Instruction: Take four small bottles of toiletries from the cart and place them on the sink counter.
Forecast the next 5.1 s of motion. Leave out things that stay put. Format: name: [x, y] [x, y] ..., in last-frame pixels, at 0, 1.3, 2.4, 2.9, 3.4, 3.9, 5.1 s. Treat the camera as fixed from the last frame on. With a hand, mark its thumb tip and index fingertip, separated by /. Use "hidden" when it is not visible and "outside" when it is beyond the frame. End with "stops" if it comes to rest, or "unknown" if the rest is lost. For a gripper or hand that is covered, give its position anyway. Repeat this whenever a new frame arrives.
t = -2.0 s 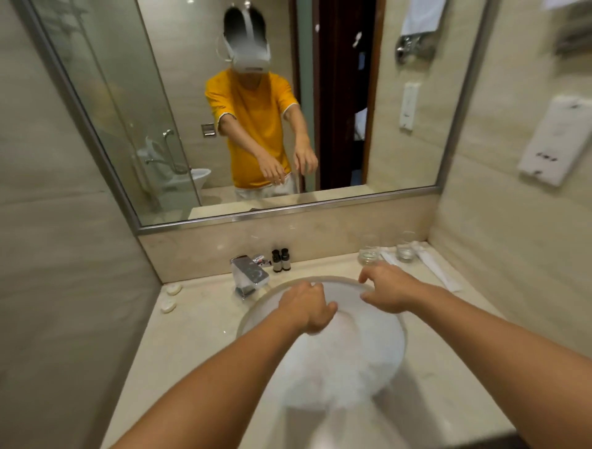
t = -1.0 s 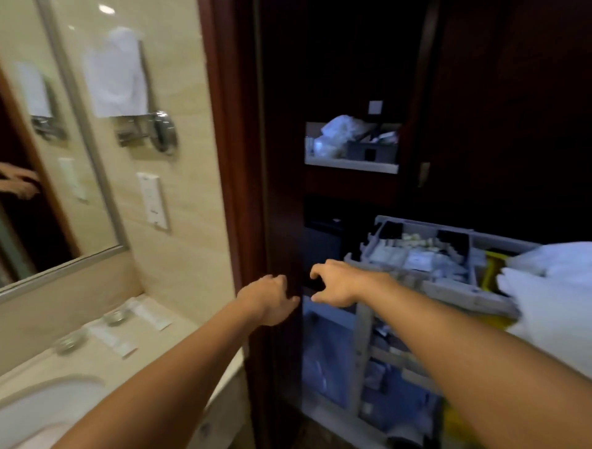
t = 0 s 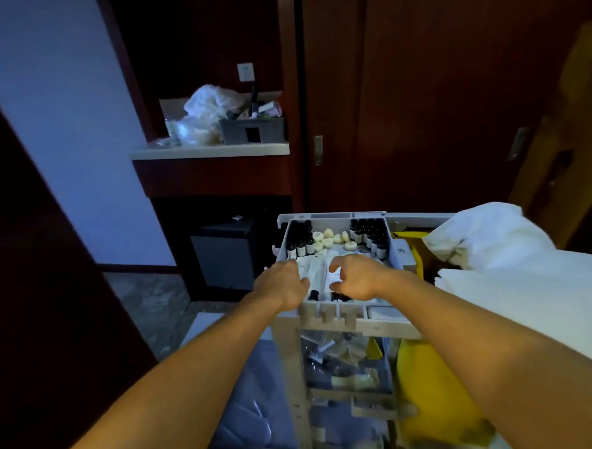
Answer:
small dark toiletry bottle with white label: hidden hidden [304, 225] [315, 239] [320, 263] [266, 367] hidden
small dark toiletry bottle with white label: hidden [312, 236] [320, 226] [331, 239] [337, 260] [290, 356] hidden
left hand: [307, 275]/[295, 267] [302, 244]/[302, 234] [310, 227]/[308, 223] [319, 256]/[320, 240] [333, 282]/[323, 262] [280, 387]/[261, 354] unknown
right hand: [330, 285]/[330, 267] [317, 241]/[311, 238] [316, 228]/[315, 224] [333, 255]/[326, 237] [333, 285]/[328, 262] [297, 374]/[278, 350] unknown

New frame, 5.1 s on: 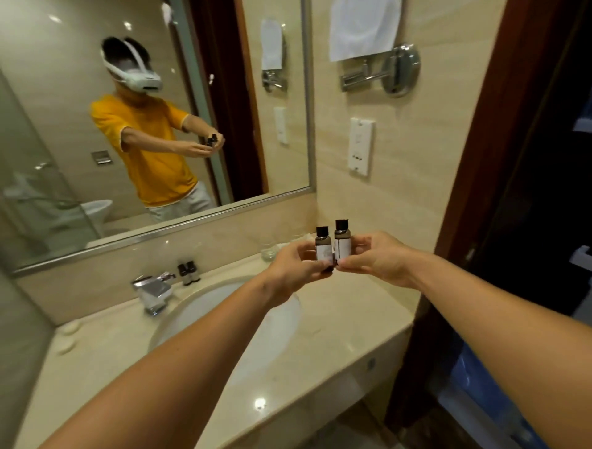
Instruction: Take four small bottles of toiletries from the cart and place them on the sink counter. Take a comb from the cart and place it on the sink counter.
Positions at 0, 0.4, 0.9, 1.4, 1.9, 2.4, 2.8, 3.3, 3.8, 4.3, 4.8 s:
small dark toiletry bottle with white label: [324, 248] [269, 242] [231, 247] [220, 259] [218, 261] [217, 261] [217, 261] [217, 261] [217, 261] [217, 261] hidden
small dark toiletry bottle with white label: [342, 243] [283, 239] [249, 236] [232, 255] [225, 259] [225, 259] [225, 259] [225, 259] [225, 259] [225, 259] hidden
left hand: [331, 266]/[334, 251] [279, 260]/[272, 247] [236, 255]/[230, 250] [224, 267]/[221, 264] [225, 269]/[215, 265] [223, 272]/[215, 269] [231, 268]/[221, 267] [243, 268]/[230, 256] [318, 293]/[302, 265] [557, 313]/[512, 267] outside
right hand: [342, 269]/[334, 250] [278, 260]/[281, 247] [247, 252]/[249, 245] [229, 267]/[232, 260] [225, 270]/[227, 265] [226, 272]/[232, 264] [245, 266]/[240, 258] [271, 262]/[268, 244] [349, 288]/[349, 249] [576, 314]/[564, 266] outside

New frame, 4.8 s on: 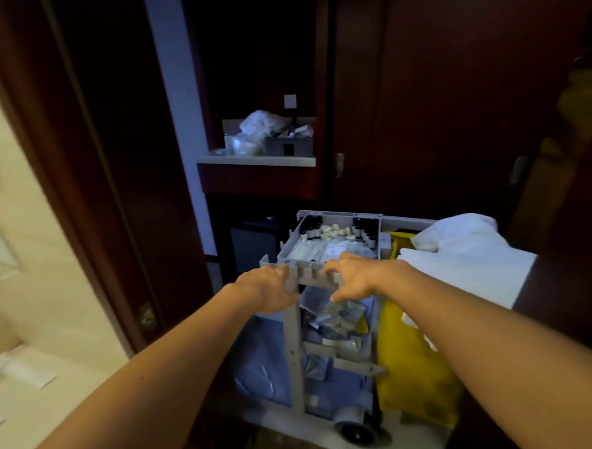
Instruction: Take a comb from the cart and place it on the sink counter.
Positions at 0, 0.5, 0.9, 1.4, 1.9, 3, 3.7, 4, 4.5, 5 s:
pale yellow amenity packet: hidden hidden hidden hidden [344, 240] [331, 228] [332, 223] [328, 220] [312, 217] [274, 232]
pale yellow amenity packet: hidden hidden hidden hidden hidden hidden [349, 230] [346, 224] [331, 219] [302, 235]
white sanitary packet with blue print: [335, 250] [335, 250] [335, 250] [335, 250] [332, 249] [315, 258] [315, 258] [315, 258] [315, 258] hidden
translucent plastic amenity pouch: hidden [353, 252] [353, 252] [352, 254] [353, 255] [341, 247] [341, 247] [341, 247] [341, 247] hidden
left hand: [300, 295]/[289, 278] [325, 251]/[319, 238] [321, 252]/[322, 241] [336, 260]/[341, 240] [337, 257]/[330, 245] [332, 231]/[332, 226] [334, 225]/[334, 225] [331, 233]/[330, 226] [314, 229]/[314, 224] [276, 245]/[276, 237]
right hand: [330, 297]/[325, 268] [357, 258]/[355, 244] [366, 258]/[360, 254] [356, 252]/[354, 247] [352, 250]/[357, 249] [338, 261]/[346, 250] [343, 223]/[343, 226] [337, 237]/[341, 226] [330, 227]/[329, 226] [300, 245]/[301, 234]

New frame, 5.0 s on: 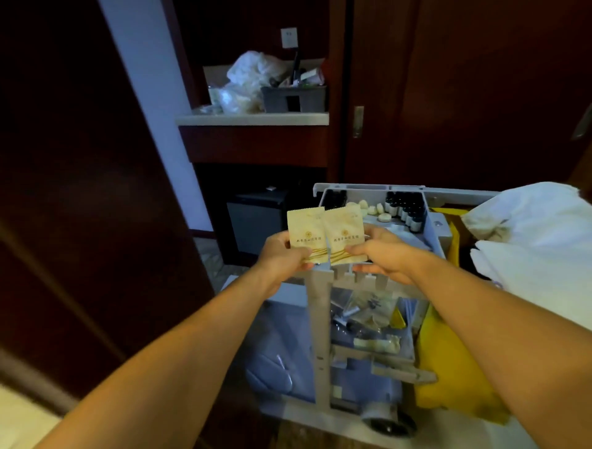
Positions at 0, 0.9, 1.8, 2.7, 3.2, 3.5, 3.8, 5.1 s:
pale yellow amenity packet: [308, 235] [130, 421] hidden hidden hidden hidden hidden hidden
pale yellow amenity packet: [346, 234] [217, 342] hidden hidden hidden hidden hidden hidden
left hand: [309, 251]/[310, 240] [151, 424]/[160, 389] unknown
right hand: [345, 249]/[343, 231] [225, 374]/[206, 356] unknown

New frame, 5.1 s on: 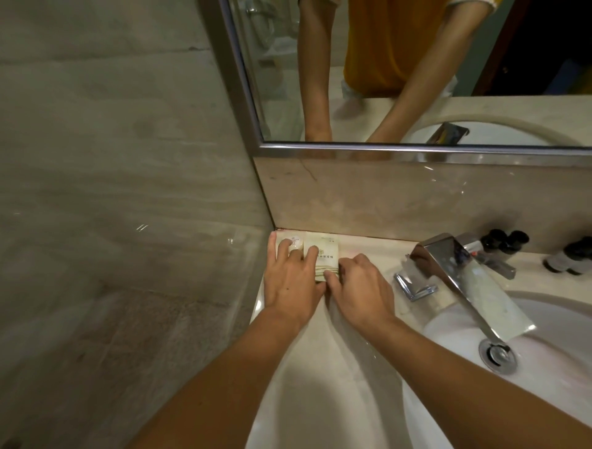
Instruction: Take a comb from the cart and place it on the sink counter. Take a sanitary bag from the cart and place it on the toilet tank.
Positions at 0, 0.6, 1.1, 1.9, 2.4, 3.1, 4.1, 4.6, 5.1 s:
left hand: [332, 274]/[313, 245] [329, 279]/[315, 252] [409, 396]/[367, 324] unknown
right hand: [330, 268]/[340, 271] [351, 277]/[356, 268] [458, 363]/[440, 313] unknown

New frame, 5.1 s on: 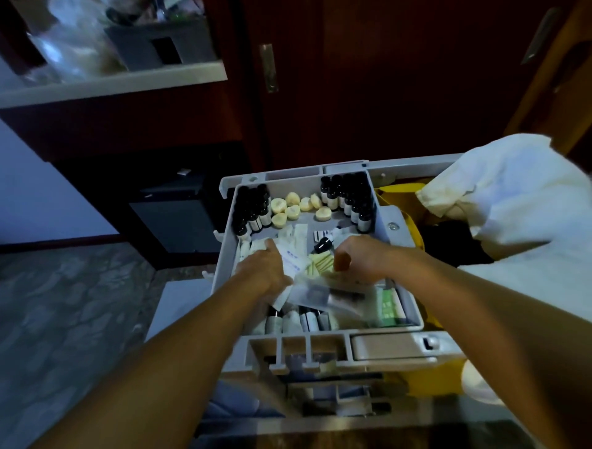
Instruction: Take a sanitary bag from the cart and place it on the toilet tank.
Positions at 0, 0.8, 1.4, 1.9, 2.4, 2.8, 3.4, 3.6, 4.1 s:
white sanitary packet with blue print: [290, 267] [282, 223] [292, 222] [276, 216] [256, 241] [218, 298] outside outside hidden
small round wrapped soap: [323, 214] [323, 214] [317, 209] [311, 203] [305, 247] [279, 308] outside hidden hidden
left hand: [291, 280]/[266, 236] [281, 220]/[271, 214] [291, 217]/[285, 207] [268, 220]/[267, 212] [238, 259]/[247, 247] [184, 327]/[199, 321] outside unknown
right hand: [343, 271]/[343, 274] [320, 236]/[320, 220] [317, 232]/[310, 218] [313, 210]/[305, 200] [302, 266]/[294, 243] [284, 332]/[268, 309] outside unknown

